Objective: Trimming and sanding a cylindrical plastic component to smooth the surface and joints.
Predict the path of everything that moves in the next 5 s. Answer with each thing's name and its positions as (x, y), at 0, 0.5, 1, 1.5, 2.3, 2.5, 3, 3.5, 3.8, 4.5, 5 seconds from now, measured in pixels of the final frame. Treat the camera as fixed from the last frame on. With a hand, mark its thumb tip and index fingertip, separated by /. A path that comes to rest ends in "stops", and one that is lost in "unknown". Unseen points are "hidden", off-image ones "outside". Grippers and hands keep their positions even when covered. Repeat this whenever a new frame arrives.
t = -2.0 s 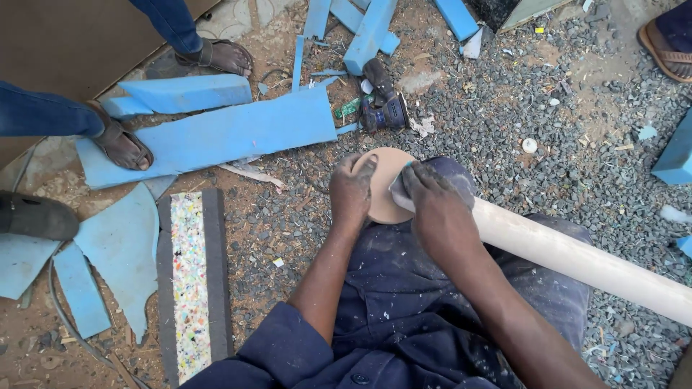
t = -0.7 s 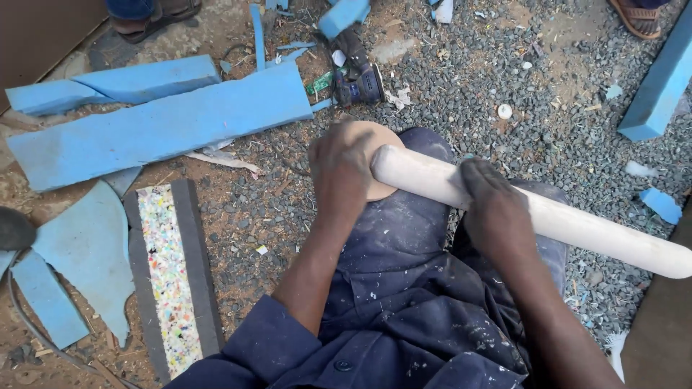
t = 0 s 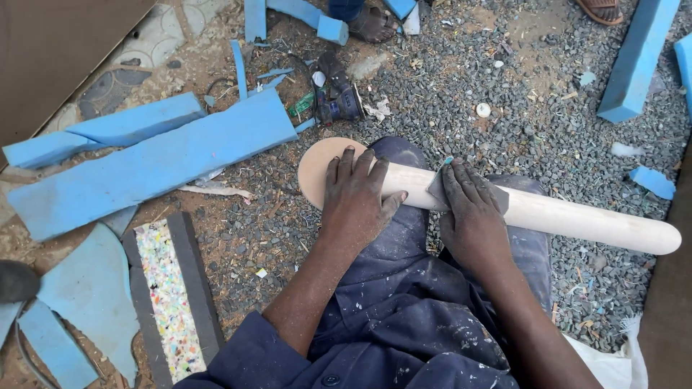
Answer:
pale rounded rod with tan disc end: (503, 204) (506, 208) (495, 205) (502, 209) (483, 211) (487, 209) (499, 202) (495, 204) (491, 216) (502, 201) (497, 199)
folded dark sandpaper: (456, 189) (456, 189) (540, 201) (439, 192) (539, 222) (600, 234) (595, 225) (504, 205) (534, 223) (451, 193) (453, 186)
left hand: (400, 197)/(382, 162) (416, 197)/(402, 165) (405, 207)/(410, 170) (405, 198)/(401, 171) (409, 176)/(394, 159) (440, 196)/(421, 179) (421, 210)/(439, 169) (424, 194)/(432, 171) (416, 215)/(430, 186) (418, 190)/(429, 177) (431, 190)/(430, 169)
right hand: (453, 214)/(444, 167) (450, 220)/(446, 169) (514, 213)/(541, 181) (436, 202)/(434, 178) (529, 216)/(530, 203) (598, 228)/(604, 216) (575, 241)/(600, 204) (484, 228)/(504, 185) (515, 238)/(538, 196) (436, 203)/(454, 168) (438, 194)/(457, 163)

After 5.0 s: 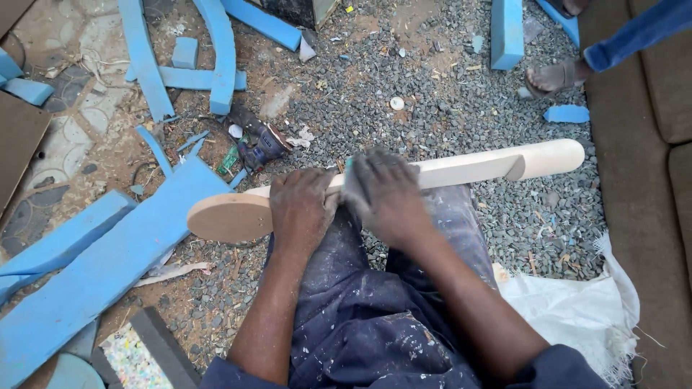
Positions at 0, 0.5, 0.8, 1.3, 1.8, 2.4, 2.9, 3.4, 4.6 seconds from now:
pale rounded rod with tan disc end: (400, 178) (392, 188) (390, 186) (386, 195) (392, 199) (372, 213) (370, 213) (367, 211) (373, 197)
folded dark sandpaper: (358, 182) (399, 182) (485, 156) (461, 169) (347, 205) (303, 215) (274, 216) (401, 190) (442, 182)
left hand: (340, 193)/(331, 175) (352, 191)/(332, 186) (351, 206)/(328, 185) (249, 176)/(258, 171) (210, 190)/(235, 167) (184, 207)/(226, 163) (199, 196)/(238, 158) (201, 198)/(237, 162) (389, 204)/(379, 186)
right hand: (344, 196)/(355, 159) (388, 184)/(399, 161) (471, 161)/(491, 141) (453, 187)/(458, 148) (337, 225)/(331, 194) (301, 245)/(288, 191) (264, 246)/(257, 185) (390, 219)/(396, 155) (422, 195)/(428, 164)

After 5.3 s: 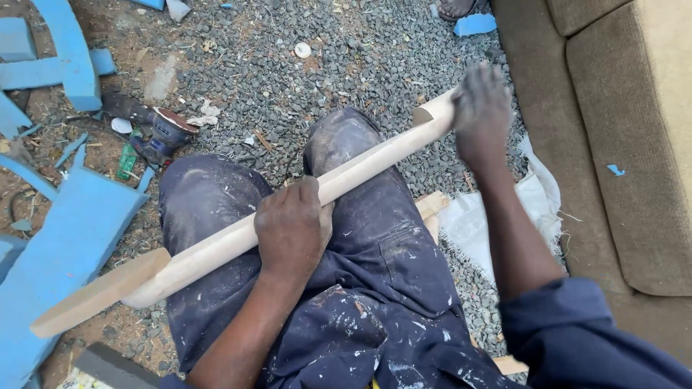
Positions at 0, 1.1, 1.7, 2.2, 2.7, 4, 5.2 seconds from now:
pale rounded rod with tan disc end: (297, 207) (306, 218) (305, 220) (301, 232) (299, 230) (298, 215) (297, 193)
folded dark sandpaper: (467, 99) (489, 143) (458, 123) (458, 137) (448, 133) (438, 114) (477, 154)
left hand: (323, 198)/(309, 185) (426, 184)/(400, 143) (422, 167)/(409, 147) (417, 168)/(400, 146) (419, 177)/(404, 147) (404, 172)/(395, 144) (420, 161)/(415, 119)
right hand: (463, 93)/(473, 65) (472, 154)/(489, 114) (435, 132)/(454, 92) (442, 139)/(453, 109) (432, 134)/(442, 99) (420, 116)/(431, 90) (481, 131)/(468, 110)

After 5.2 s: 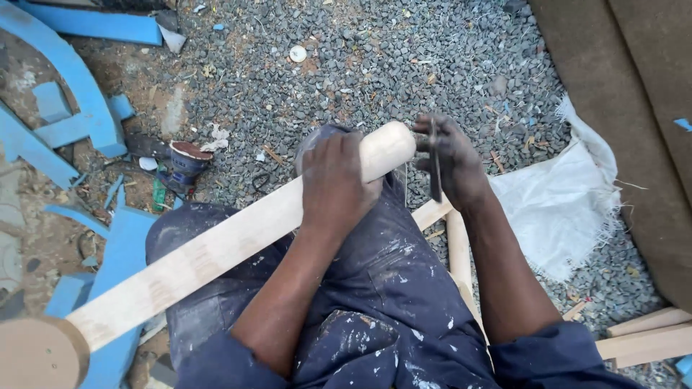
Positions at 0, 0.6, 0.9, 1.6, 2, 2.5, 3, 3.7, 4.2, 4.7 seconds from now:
pale rounded rod with tan disc end: (243, 231) (249, 224) (233, 237) (198, 267) (217, 253) (221, 245) (245, 234) (244, 229) (232, 234) (229, 236)
folded dark sandpaper: (435, 162) (430, 181) (424, 180) (374, 152) (339, 166) (274, 192) (278, 198) (380, 124) (363, 149) (409, 120)
left hand: (372, 179)/(358, 137) (391, 178)/(354, 141) (362, 189)/(347, 157) (337, 192)/(329, 170) (266, 241)/(237, 225) (246, 220)/(242, 214) (256, 250)/(230, 224) (242, 228)/(235, 217) (157, 224)/(180, 215) (170, 223)/(178, 217)
right hand: (432, 139)/(421, 115) (413, 190)/(419, 132) (402, 179)/(413, 135) (354, 151)/(366, 120) (313, 164)/(315, 146) (256, 190)/(257, 170) (261, 201)/(261, 185) (368, 100)/(377, 84) (349, 143)/(348, 130) (396, 101)/(395, 109)

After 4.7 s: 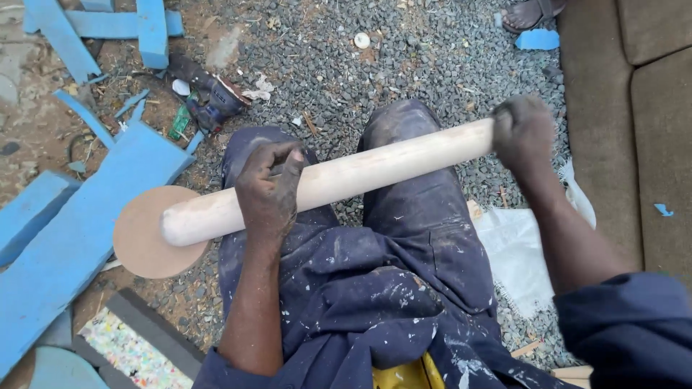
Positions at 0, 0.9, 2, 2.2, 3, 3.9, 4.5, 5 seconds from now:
pale rounded rod with tan disc end: (344, 178) (338, 181) (349, 173) (348, 173) (346, 174) (334, 190) (343, 192) (354, 181)
folded dark sandpaper: (506, 130) (346, 166) (261, 193) (327, 183) (398, 152) (346, 181) (370, 178) (374, 178)
left hand: (297, 146)/(298, 143) (283, 158)/(280, 149) (154, 213)/(143, 222) (154, 215)/(145, 222) (134, 218)/(123, 209) (267, 225)/(214, 207) (281, 243)/(253, 212) (290, 216)/(267, 177)
right hand: (502, 108)/(496, 116) (338, 174)/(334, 163) (265, 212)/(234, 183) (322, 183)/(301, 155) (387, 148)/(385, 131) (359, 228)/(327, 177) (379, 214)/(369, 158) (375, 207)/(375, 160)

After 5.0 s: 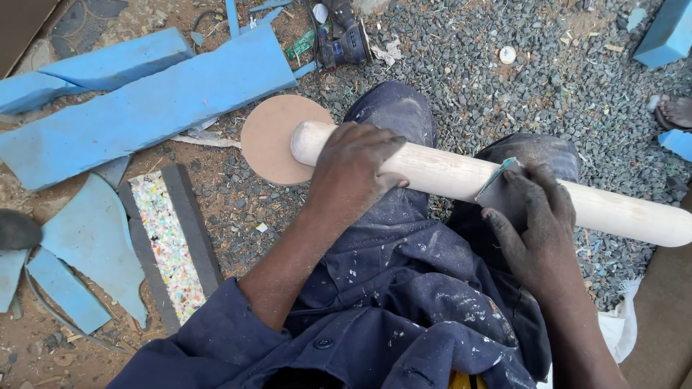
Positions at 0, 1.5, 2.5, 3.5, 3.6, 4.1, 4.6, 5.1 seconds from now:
pale rounded rod with tan disc end: (487, 184) (492, 177) (484, 178) (478, 174) (481, 170) (485, 174) (493, 175) (485, 181)
folded dark sandpaper: (503, 191) (432, 141) (419, 151) (527, 177) (517, 175) (514, 171) (520, 176) (460, 171)
left hand: (403, 184)/(403, 138) (398, 88)/(376, 122) (392, 83)/(386, 121) (385, 102)/(377, 122) (376, 96)/(382, 114) (363, 98)/(383, 110) (345, 105)/(377, 108) (330, 98)/(350, 95)
right hand: (489, 218)/(512, 174) (414, 160)/(448, 112) (409, 179)/(418, 129) (508, 182)/(538, 155) (504, 163)/(509, 148) (502, 168)/(520, 149) (515, 179)/(530, 156) (447, 173)/(473, 128)

